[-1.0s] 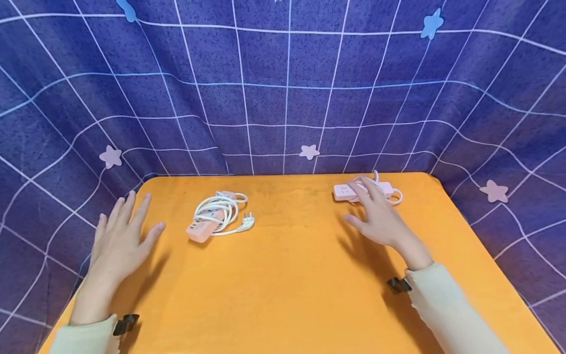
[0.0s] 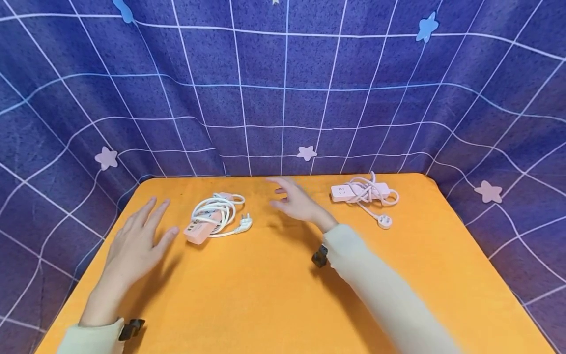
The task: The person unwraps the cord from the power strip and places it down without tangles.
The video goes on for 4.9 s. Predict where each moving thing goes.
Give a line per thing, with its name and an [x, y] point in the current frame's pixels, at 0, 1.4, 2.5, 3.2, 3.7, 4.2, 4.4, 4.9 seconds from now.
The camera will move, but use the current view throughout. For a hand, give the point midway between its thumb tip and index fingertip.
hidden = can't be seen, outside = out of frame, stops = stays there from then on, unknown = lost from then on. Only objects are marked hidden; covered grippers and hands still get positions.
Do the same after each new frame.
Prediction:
left hand: [166, 213] [192, 226] [224, 240] [227, 239] [225, 239] [223, 240] stops
right hand: [261, 191] [221, 193] [224, 199] [225, 202] [226, 203] [225, 206] stops

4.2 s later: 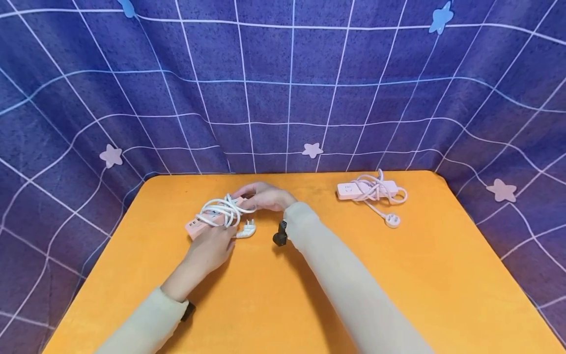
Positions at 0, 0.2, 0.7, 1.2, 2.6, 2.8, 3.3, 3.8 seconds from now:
peach-pink power strip with white cord: [218, 215] [218, 215] [217, 215] [218, 214] [270, 171] [280, 172] [300, 168] [306, 170]
left hand: [228, 239] [227, 240] [225, 242] [226, 244] [253, 206] [263, 205] [274, 192] [276, 192]
right hand: [230, 204] [229, 205] [229, 207] [229, 208] [285, 172] [295, 172] [316, 173] [323, 177]

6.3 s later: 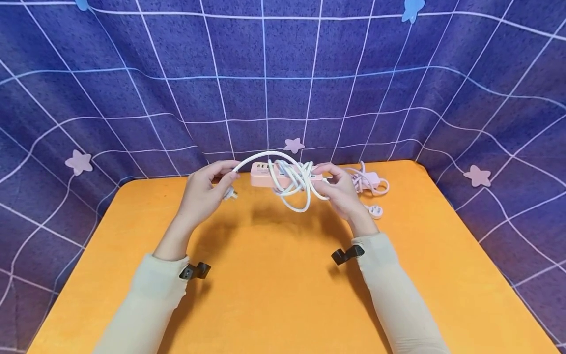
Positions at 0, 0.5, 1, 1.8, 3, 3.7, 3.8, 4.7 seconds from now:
left hand: [234, 170] [232, 177] [225, 195] [197, 235] [186, 249] [211, 225] [220, 220] [263, 229]

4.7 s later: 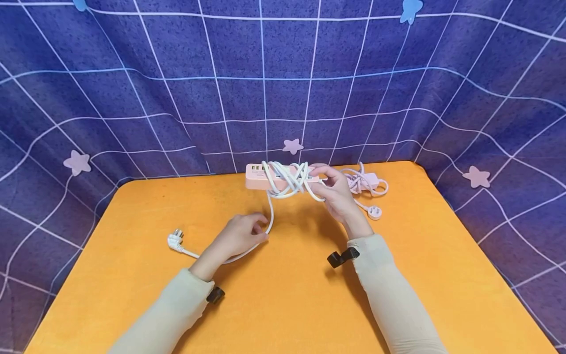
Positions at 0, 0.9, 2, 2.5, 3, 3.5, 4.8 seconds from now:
left hand: [262, 230] [265, 226] [259, 209] [254, 201] [242, 188] [246, 167] [239, 152]

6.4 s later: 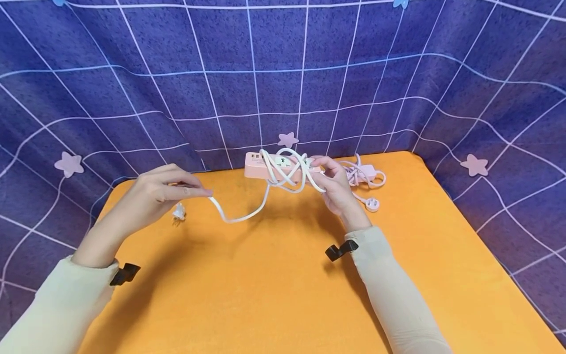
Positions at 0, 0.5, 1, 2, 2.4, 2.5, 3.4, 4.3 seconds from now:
left hand: [193, 190] [194, 218] [207, 248] [203, 262] [229, 223] [233, 220] [255, 205] [260, 207]

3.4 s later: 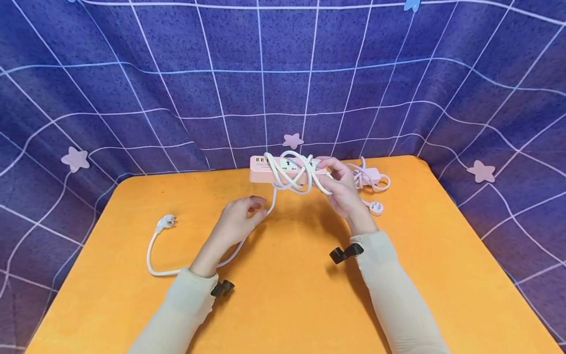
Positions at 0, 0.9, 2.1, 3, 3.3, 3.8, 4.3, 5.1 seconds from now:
peach-pink power strip with white cord: [287, 171] [284, 172] [284, 177] [282, 181] [283, 181] [282, 178] [285, 174] [286, 173]
left hand: [259, 205] [264, 207] [250, 196] [234, 166] [236, 154] [236, 146] [236, 151] [214, 182]

